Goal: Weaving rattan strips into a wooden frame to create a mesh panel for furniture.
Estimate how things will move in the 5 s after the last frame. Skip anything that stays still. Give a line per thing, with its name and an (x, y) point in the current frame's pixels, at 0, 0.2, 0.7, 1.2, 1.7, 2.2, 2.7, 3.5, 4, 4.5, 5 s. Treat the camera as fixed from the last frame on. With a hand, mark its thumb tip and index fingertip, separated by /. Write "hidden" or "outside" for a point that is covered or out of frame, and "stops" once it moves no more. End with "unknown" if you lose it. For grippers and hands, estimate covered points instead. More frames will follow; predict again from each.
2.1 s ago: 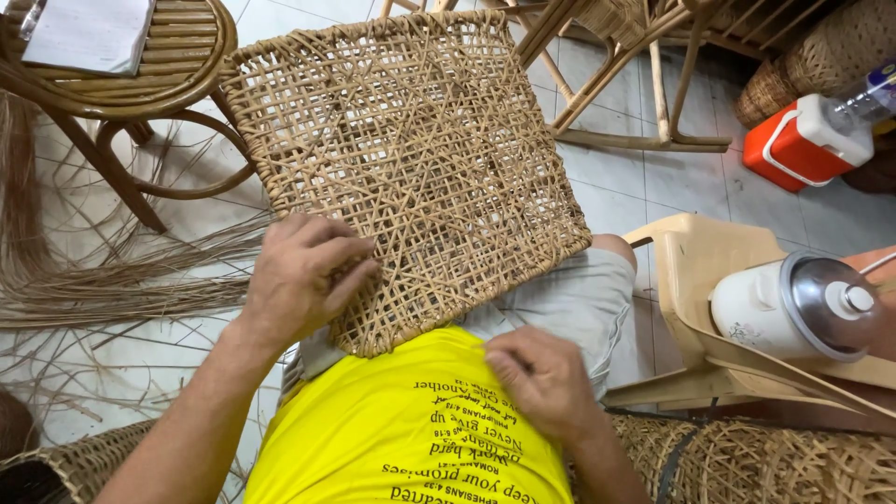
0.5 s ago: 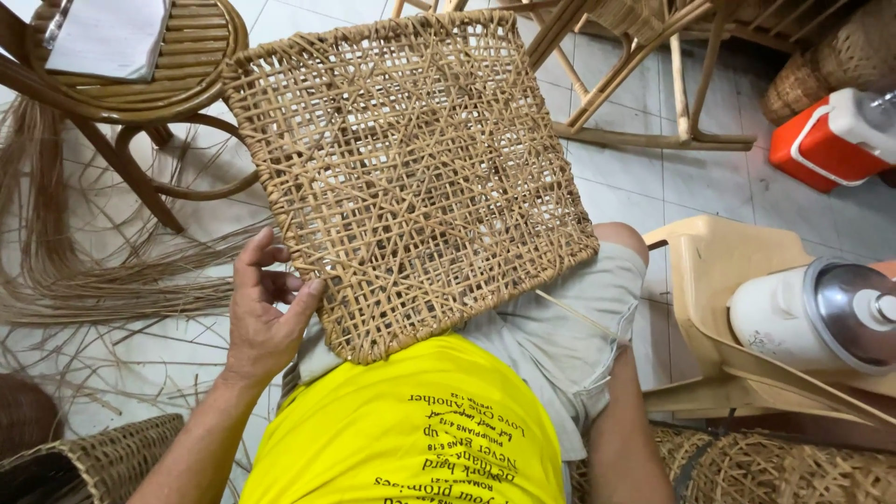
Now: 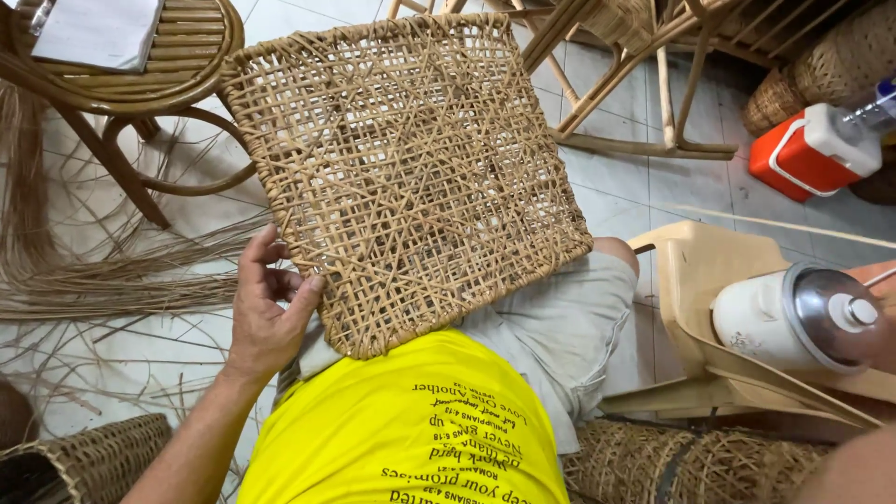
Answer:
thin rattan strip: (691, 244) (787, 193) (495, 318) (475, 320) (477, 319) (474, 323) (469, 321) (451, 330) (455, 332) (471, 327) (474, 328)
left hand: (316, 280)/(270, 226) (319, 280)/(269, 225) (350, 313)/(340, 291) (368, 325)/(358, 303) (379, 331)/(372, 308) (378, 329)/(372, 310) (379, 329)/(373, 309) (376, 328)/(373, 313) (399, 323)/(393, 299) (396, 330)/(395, 307) (398, 324)/(397, 308)

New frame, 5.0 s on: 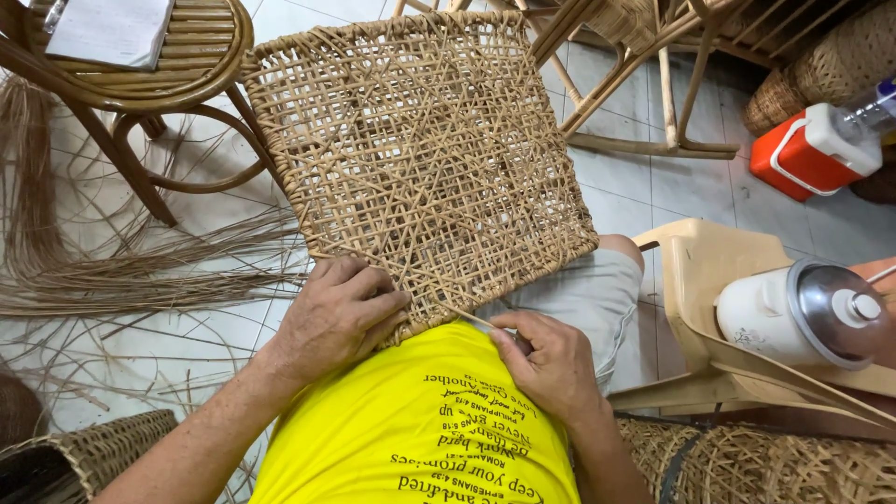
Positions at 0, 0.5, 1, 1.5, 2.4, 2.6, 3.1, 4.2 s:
left hand: (406, 315)/(404, 299) (408, 310)/(405, 291) (407, 311)/(404, 295) (408, 308)/(402, 295) (398, 322)/(395, 306) (381, 332)/(379, 314) stops

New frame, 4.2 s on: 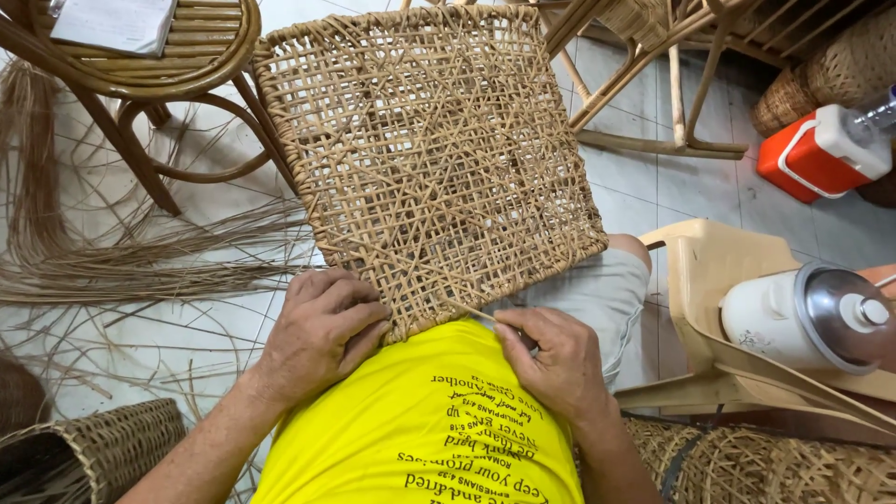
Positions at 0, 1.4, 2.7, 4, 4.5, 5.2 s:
thin rattan strip: (483, 315) hidden hidden (443, 379) (441, 382) (448, 366)
left hand: (389, 327)/(386, 311) (391, 319)/(389, 311) (402, 298)/(401, 284) (422, 400)/(431, 372) (423, 396)/(428, 375) (357, 313)/(369, 314)
right hand: (499, 330)/(496, 313) (449, 292)/(458, 295) (492, 267)/(497, 276) (467, 387)/(466, 388) (459, 390)/(457, 394) (469, 373)/(465, 369)

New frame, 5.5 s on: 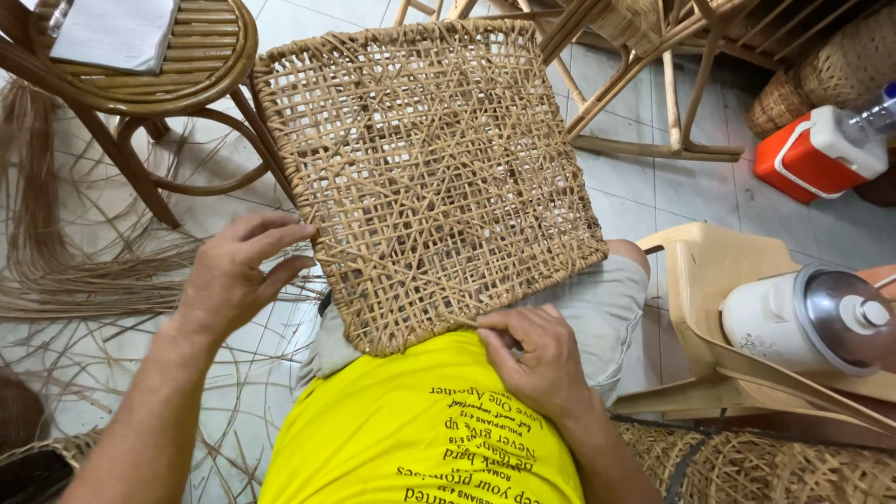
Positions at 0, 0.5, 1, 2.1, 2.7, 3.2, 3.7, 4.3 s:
thin rattan strip: (469, 322) (463, 302) (466, 303) (469, 307) (465, 307) hidden hidden hidden
left hand: (309, 264)/(313, 228) (301, 251)/(304, 231) (306, 255)/(315, 231) (340, 311)/(305, 254) (360, 323)/(347, 300) (335, 323)/(312, 295) (387, 340)/(384, 316) (387, 335)/(386, 316)
right hand: (482, 334)/(476, 324) (477, 313)/(474, 306) (481, 315)/(478, 308) (481, 317)/(475, 311) (480, 320)/(471, 314) (455, 303)/(470, 322) (447, 298)/(449, 310) (443, 282)/(456, 300)

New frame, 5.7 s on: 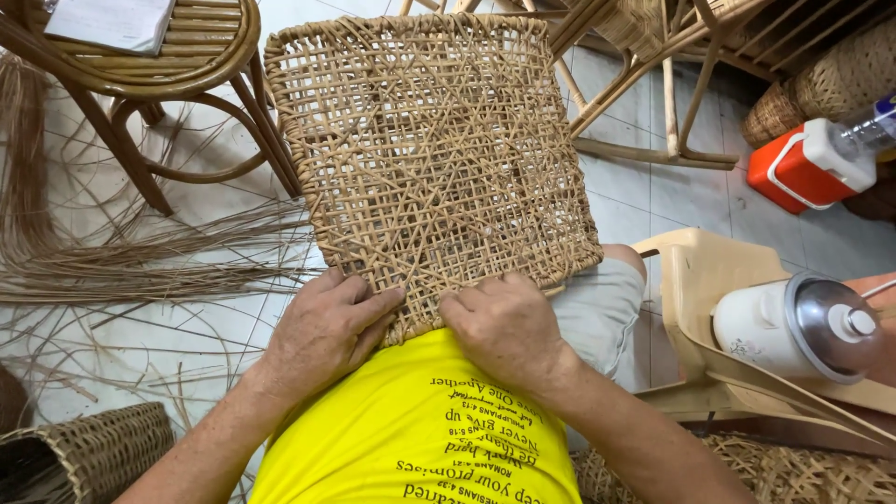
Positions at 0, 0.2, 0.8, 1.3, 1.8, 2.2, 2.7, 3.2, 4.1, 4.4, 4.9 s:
thin rattan strip: (552, 293) hidden hidden hidden hidden (514, 284) (554, 278) (552, 277) (547, 278) (545, 279) (543, 286)
left hand: (393, 315)/(400, 295) (394, 317)/(400, 297) (399, 316)/(407, 292) (394, 311)/(395, 293) (397, 309)/(398, 291) (396, 307)/(396, 286) (401, 306)/(402, 289) (407, 303)/(406, 288) (394, 308)/(393, 290) (400, 305)/(400, 288) (397, 311)/(391, 272)
right hand: (442, 305)/(447, 309) (442, 302)/(448, 305) (461, 299)/(467, 301) (452, 299)/(457, 300) (467, 283)/(469, 289) (520, 301)/(515, 292) (553, 287)/(554, 277) (551, 282)/(554, 273) (541, 279)/(544, 272) stops

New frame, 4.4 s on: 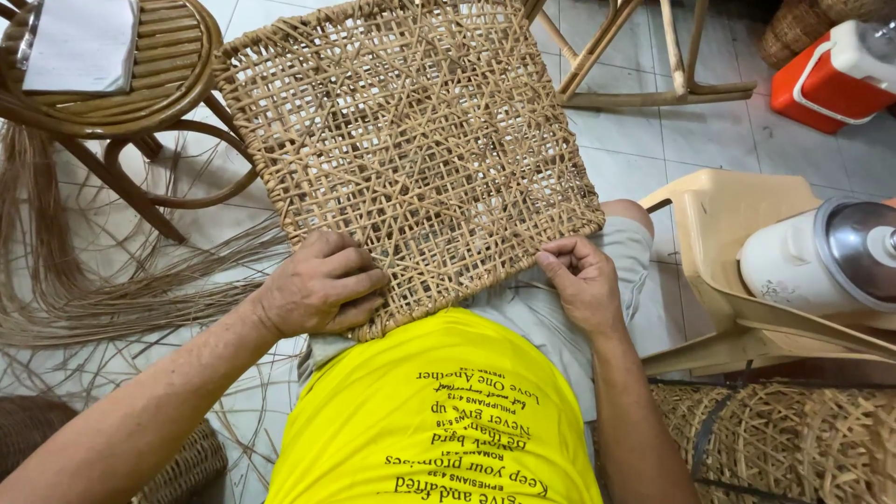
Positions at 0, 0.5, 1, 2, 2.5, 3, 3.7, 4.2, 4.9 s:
thin rattan strip: (535, 255) (533, 263) (563, 287) stops
left hand: (384, 300)/(384, 282) (382, 306)/(375, 268) (376, 272)/(388, 262) (376, 269)/(373, 273) (373, 266)/(379, 276) (384, 259)/(388, 253) (316, 261)/(261, 210) (359, 247)/(362, 238) (358, 239)/(368, 238)
right hand: (540, 253)/(542, 246) (540, 254)/(542, 246) (574, 222)/(607, 203) (586, 210)/(591, 221) (583, 213)/(590, 223) (588, 207)/(594, 218) (581, 212)/(586, 219) stops

